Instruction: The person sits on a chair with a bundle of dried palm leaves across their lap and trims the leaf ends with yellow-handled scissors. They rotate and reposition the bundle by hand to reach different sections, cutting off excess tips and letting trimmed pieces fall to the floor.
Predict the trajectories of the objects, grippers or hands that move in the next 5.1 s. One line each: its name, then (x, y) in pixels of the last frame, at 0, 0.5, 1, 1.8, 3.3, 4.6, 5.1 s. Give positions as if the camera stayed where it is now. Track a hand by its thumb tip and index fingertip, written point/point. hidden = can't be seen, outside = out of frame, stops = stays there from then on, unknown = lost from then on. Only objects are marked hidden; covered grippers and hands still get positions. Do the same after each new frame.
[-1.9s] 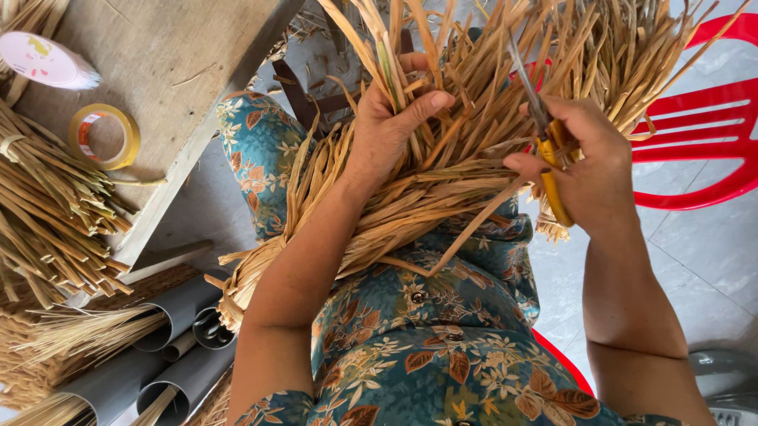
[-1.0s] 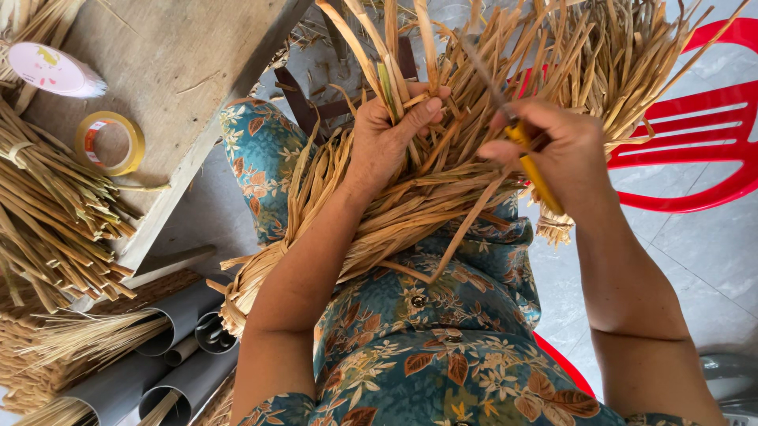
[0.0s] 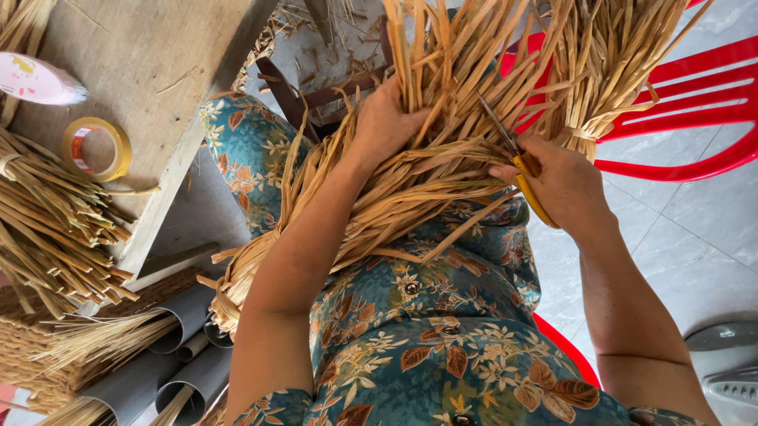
yellow-handled scissors: (518, 160) (528, 161) (539, 152) (595, 120) (553, 83) (569, 118) (574, 111)
splayed bundle of dried palm leaves: (397, 178) (390, 177) (386, 173) (384, 166) (385, 167) (372, 167) (182, 156)
left hand: (436, 110)/(425, 81) (381, 89)/(383, 74) (384, 95)/(381, 75) (392, 82)/(389, 62) (354, 83)/(353, 57) (325, 267)/(280, 198) (133, 230)/(173, 200)
right hand: (493, 173)/(521, 159) (504, 179)/(523, 151) (501, 177)/(530, 112) (529, 155)/(584, 76) (519, 94)/(525, 68) (547, 123)/(546, 106) (559, 120)/(551, 101)

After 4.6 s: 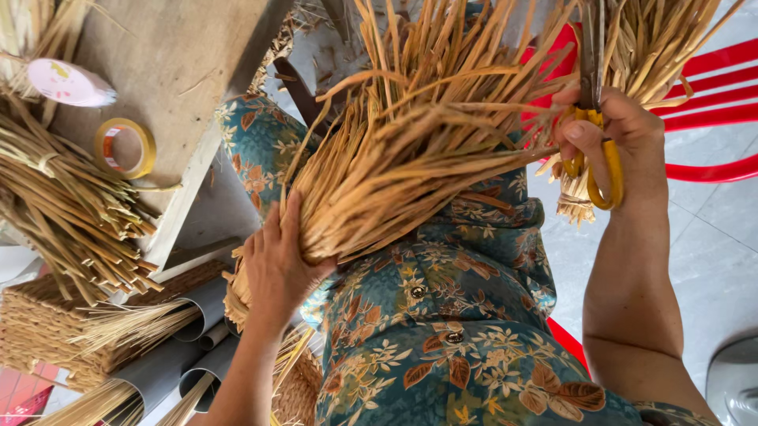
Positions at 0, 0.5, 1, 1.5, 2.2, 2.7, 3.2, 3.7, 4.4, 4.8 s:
yellow-handled scissors: (589, 116) (595, 108) (529, 115) (449, 159) (422, 170) (421, 142) (463, 163) (453, 153) (456, 157) (446, 163)
splayed bundle of dried palm leaves: (385, 166) (204, 154) (231, 178) (236, 180) (217, 182) (252, 169) (278, 136) (292, 142) (273, 138) (272, 137)
left hand: (337, 264)/(294, 197) (158, 225)/(195, 197) (204, 235)/(238, 211) (219, 229)/(223, 199) (174, 235)/(189, 212) (193, 226)/(211, 195) (210, 187)/(229, 152) (228, 182)/(249, 149) (369, 165)/(355, 137) (362, 134)/(354, 127)
right hand: (565, 122)/(564, 103) (578, 119)/(570, 99) (517, 136)/(504, 109) (440, 179)/(429, 156) (412, 195)/(399, 163) (406, 167)/(397, 140) (444, 187)/(445, 156) (430, 179)/(438, 142) (432, 184)/(443, 150) (424, 197)/(441, 146)

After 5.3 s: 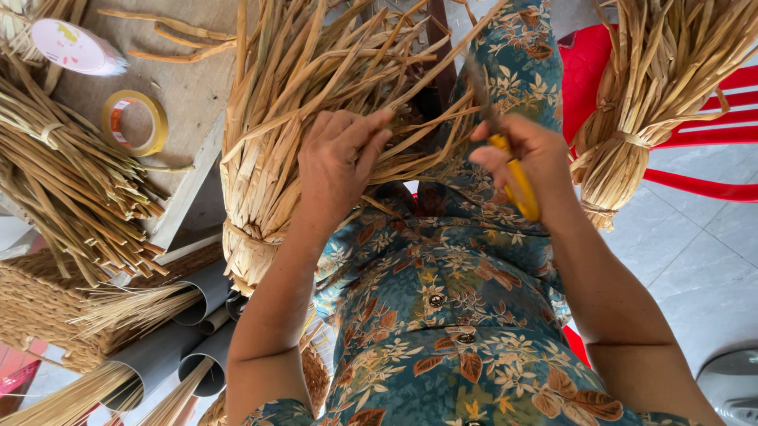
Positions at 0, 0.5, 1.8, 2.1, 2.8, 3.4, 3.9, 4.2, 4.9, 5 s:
yellow-handled scissors: (497, 140) (531, 109) (461, 148) (467, 140) (441, 159) (429, 167) (435, 140) (444, 124) (487, 129) (436, 132)
splayed bundle of dried palm leaves: (296, 118) (302, 108) (298, 106) (298, 112) (287, 122) (292, 113) (292, 114) (289, 114) (281, 120) (281, 113)
left hand: (389, 133)/(388, 106) (303, 97)/(302, 82) (285, 78)/(283, 57) (249, 83)/(247, 67) (211, 85)/(209, 63) (235, 77)/(238, 59) (219, 93)/(220, 74) (224, 91)/(225, 75) (372, 175)/(364, 117) (378, 187)/(376, 126)
right hand: (472, 155)/(476, 141) (525, 107)/(507, 111) (444, 171)/(451, 118) (454, 168)/(463, 113) (436, 186)/(432, 144) (422, 201)/(421, 145) (430, 156)/(425, 134) (442, 137)/(431, 120) (461, 150)/(486, 93) (420, 163)/(442, 91)

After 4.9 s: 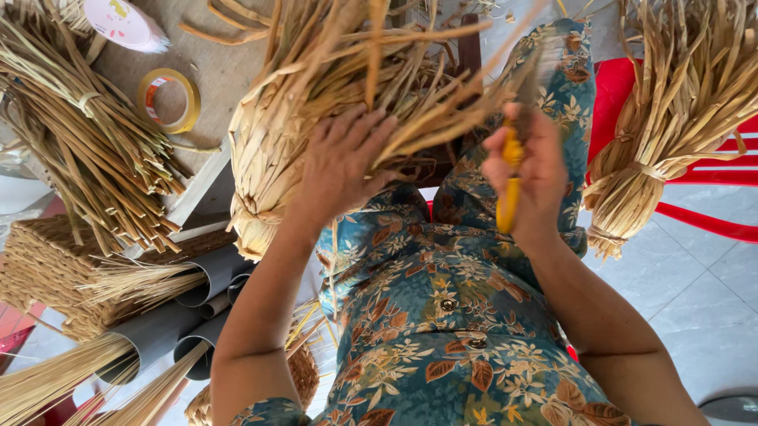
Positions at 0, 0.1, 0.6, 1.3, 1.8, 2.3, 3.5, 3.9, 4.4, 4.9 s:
yellow-handled scissors: (514, 142) (462, 140) (427, 166) (465, 180) (559, 133) (491, 78) (490, 81) (492, 84) (496, 84) (495, 69)
splayed bundle of dried palm leaves: (314, 112) (315, 106) (330, 129) (347, 129) (357, 132) (363, 132) stops
left hand: (393, 176)/(393, 119) (399, 188)/(405, 128) (361, 83)/(324, 6) (306, 49)/(309, 14) (348, 48)/(341, 15) (364, 60)/(356, 23) (341, 33)/(353, 9) (352, 23)/(361, 18) (362, 24)/(369, 19) (375, 39)/(376, 34)
right hand: (487, 160)/(516, 108) (444, 168)/(473, 101) (418, 186)/(420, 142) (455, 208)/(458, 153) (537, 169)/(562, 94) (466, 111)/(499, 38) (460, 104)/(501, 38) (460, 105)/(496, 39) (468, 106)/(508, 36) (465, 95)/(502, 30)

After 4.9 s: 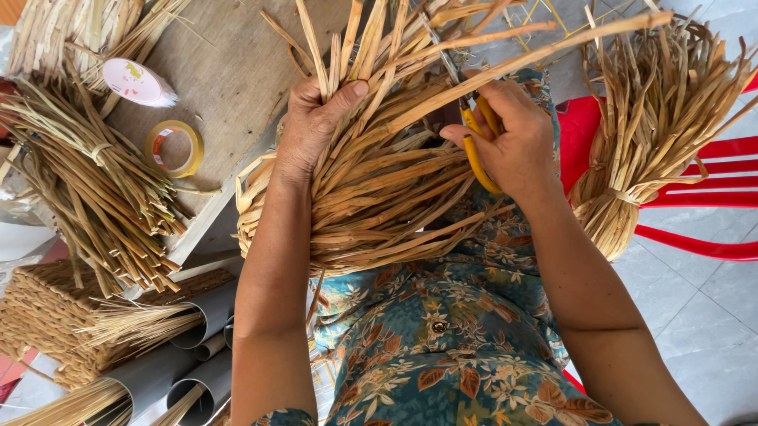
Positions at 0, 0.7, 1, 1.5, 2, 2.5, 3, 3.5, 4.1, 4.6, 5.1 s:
yellow-handled scissors: (468, 112) (484, 122) (497, 125) (503, 136) (556, 195) (524, 106) (544, 95) (420, 238) (403, 231) (524, 223) outside
splayed bundle of dried palm leaves: (355, 172) (352, 166) (354, 164) (354, 165) (348, 163) (360, 171) (362, 175) (350, 176) (315, 173) (316, 121) (487, 9)
left hand: (361, 90)/(362, 86) (351, 84)/(354, 77) (335, 80)/(342, 72) (306, 69)/(319, 63) (337, 67)/(345, 63) (361, 83)/(363, 71) (364, 89)/(364, 79) (359, 77)/(350, 55) (255, 252)/(243, 204) (262, 148)/(287, 128) outside
right hand: (443, 135)/(471, 80) (452, 142)/(478, 94) (473, 133)/(481, 100) (484, 147)/(483, 131) (537, 224)/(537, 182) (488, 133)/(509, 75) (521, 105)/(521, 86) (408, 261)/(414, 218) (386, 250)/(391, 206) (493, 229)/(506, 180) (757, 169)/outside

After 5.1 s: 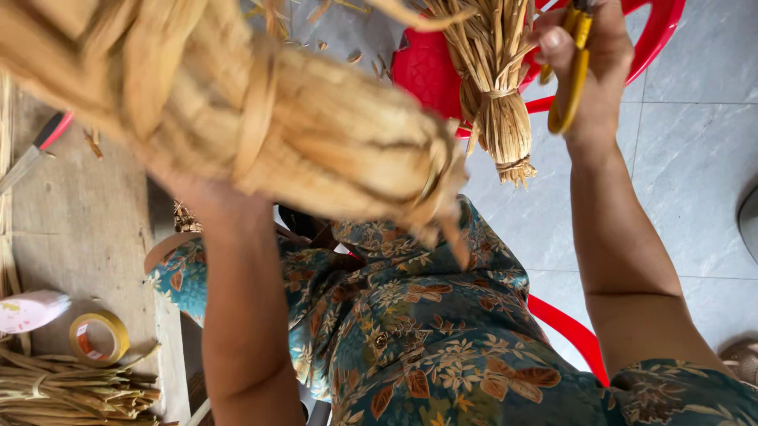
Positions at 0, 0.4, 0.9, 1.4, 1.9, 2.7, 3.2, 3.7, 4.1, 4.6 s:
yellow-handled scissors: (577, 24) (510, 103) (723, 63) (564, 60) (481, 59) (502, 69) outside (540, 84) (445, 167) (380, 207)
splayed bundle of dried palm leaves: (189, 83) (360, 46) (367, 38) (446, 16) (396, 22) stops
tied bundle of dried palm leaves: (491, 65) (494, 59) (648, 44) (525, 38) (456, 35) (433, 41) (435, 18) (474, 10) (464, 15) (464, 15)
tied bundle of dried palm leaves: (472, 69) (472, 69) (472, 69) hidden hidden (484, 58) outside (462, 20) (380, 56) (259, 215)
left hand: (115, 101)/(133, 29) (299, 44)/(326, 14) (323, 28)/(321, 10) (451, 5)/(436, 25) (486, 44)/(455, 24) (471, 74)/(432, 36) (474, 48)/outside (520, 29)/(516, 25) (318, 57)/(368, 36) (235, 363)/(240, 289)
right hand: (545, 29)/outside (487, 94)/(521, 57) outside unknown

